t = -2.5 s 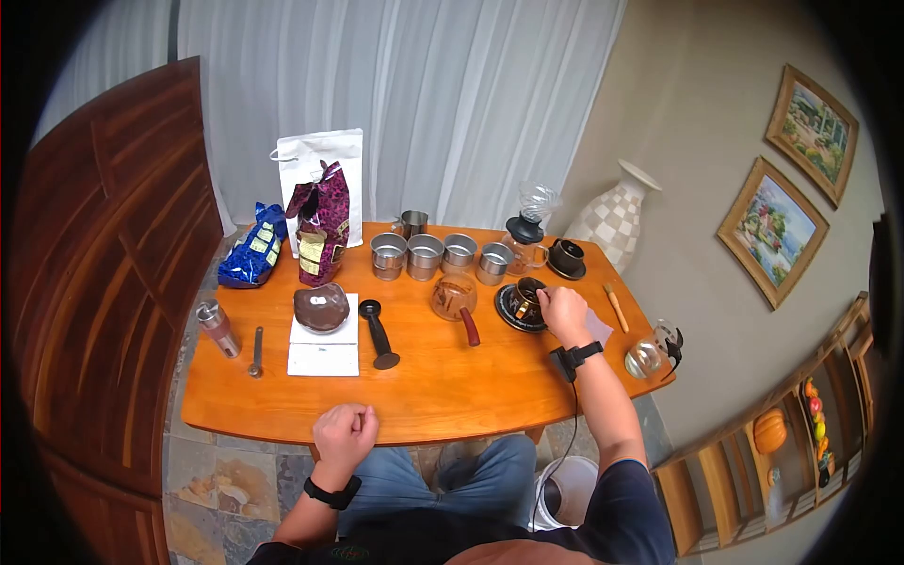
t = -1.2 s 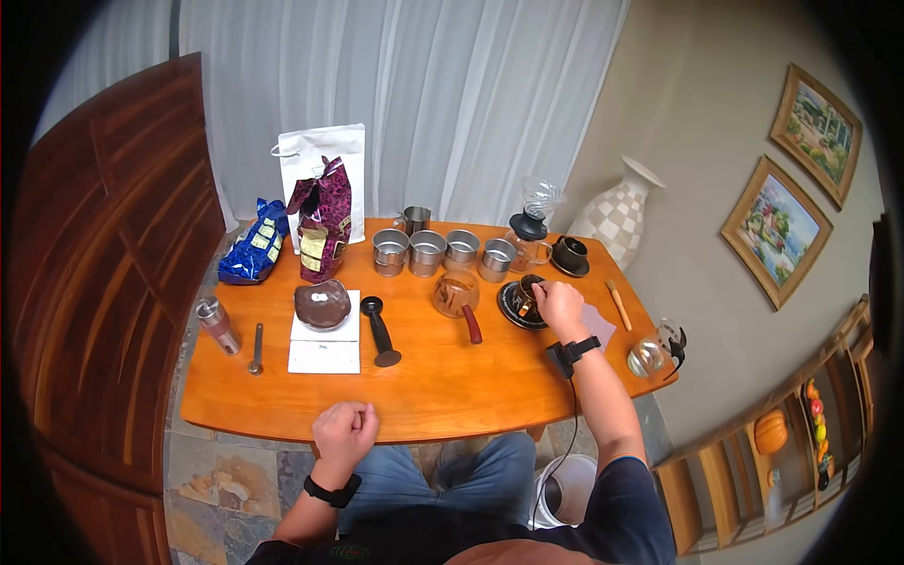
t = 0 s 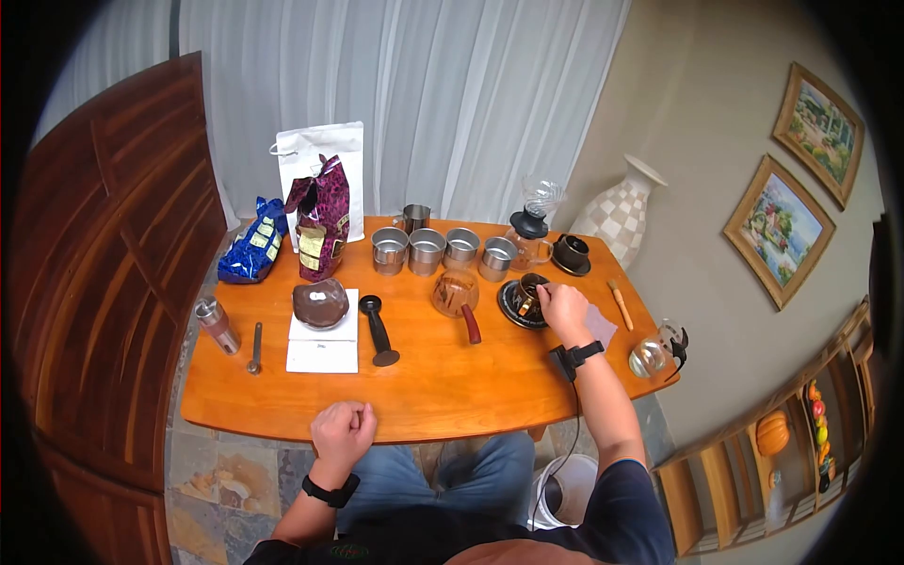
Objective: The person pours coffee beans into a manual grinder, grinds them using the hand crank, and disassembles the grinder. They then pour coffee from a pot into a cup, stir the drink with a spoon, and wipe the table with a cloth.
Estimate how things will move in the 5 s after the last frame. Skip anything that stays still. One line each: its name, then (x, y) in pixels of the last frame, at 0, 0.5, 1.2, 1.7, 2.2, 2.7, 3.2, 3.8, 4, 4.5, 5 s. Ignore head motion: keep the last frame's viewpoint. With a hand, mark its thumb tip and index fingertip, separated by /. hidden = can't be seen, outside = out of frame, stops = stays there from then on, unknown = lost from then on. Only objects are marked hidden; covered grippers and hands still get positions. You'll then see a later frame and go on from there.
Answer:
pink cloth: (600, 326) (600, 326) (600, 326) (600, 326) (600, 326) (600, 326) (600, 326) (600, 326) (584, 324) (579, 313) (577, 301)
left hand: (366, 406)/(360, 419) (366, 405)/(360, 415) (367, 405)/(361, 416) (368, 404)/(363, 414) (368, 400)/(364, 411) (366, 396)/(359, 406) (378, 399)/(369, 408) (416, 407)/(402, 410) (420, 405)/(406, 407) (418, 410)/(406, 412) (421, 412)/(409, 414)
right hand: (538, 288)/(543, 291) (529, 298)/(535, 296) (536, 300)/(539, 297) (551, 352)/(552, 361) (546, 369)/(547, 378) (552, 371)/(553, 379) (561, 367)/(559, 376) (584, 370)/(590, 360) (582, 348)/(590, 331) (567, 323)/(580, 308) (567, 317)/(576, 295)

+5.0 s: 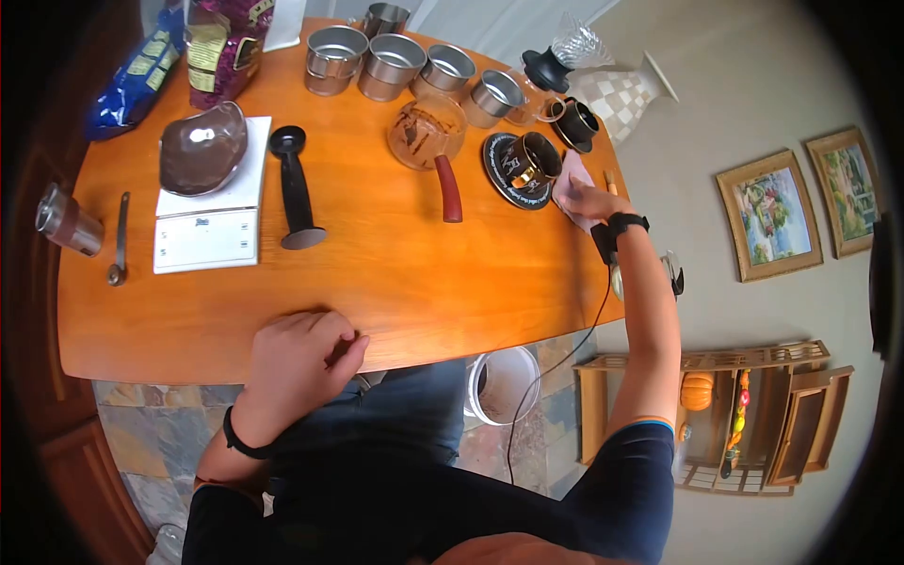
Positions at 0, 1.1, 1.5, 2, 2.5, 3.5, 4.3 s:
pink cloth: (575, 185) (568, 177) (570, 207) (528, 248) (450, 274) (466, 200) (454, 215)
left hand: (361, 340)/(342, 347) (355, 335)/(336, 340) (355, 334)/(337, 337) (371, 346)/(351, 344) (485, 360)/(472, 286) (495, 231)/(471, 165) (536, 209)/(510, 208)
right hand: (560, 201)/(572, 176) (553, 193)/(567, 175) (553, 230)/(566, 204) (509, 289)/(525, 246) (485, 310)/(492, 266) (579, 280)/(577, 271) (587, 288)/(584, 284)

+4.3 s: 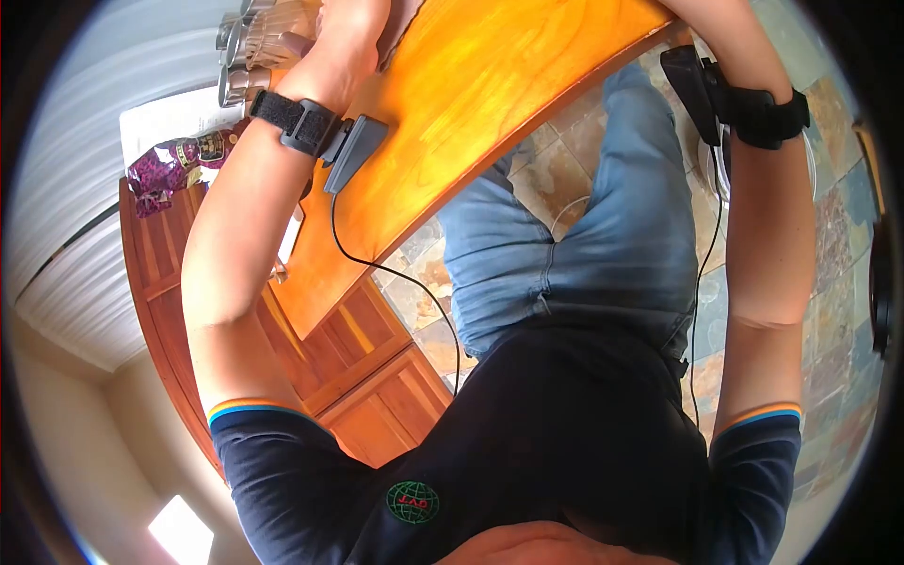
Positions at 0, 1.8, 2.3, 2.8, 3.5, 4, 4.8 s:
pink cloth: (400, 20) (372, 92) (357, 88) (345, 86) outside outside (397, 55)
glass pot with red-brown handle: (287, 40) hidden hidden hidden (281, 84) (295, 69) (245, 124)
left hand: outside (244, 83)/(250, 90) unknown
right hand: outside (365, 86)/(358, 41) unknown

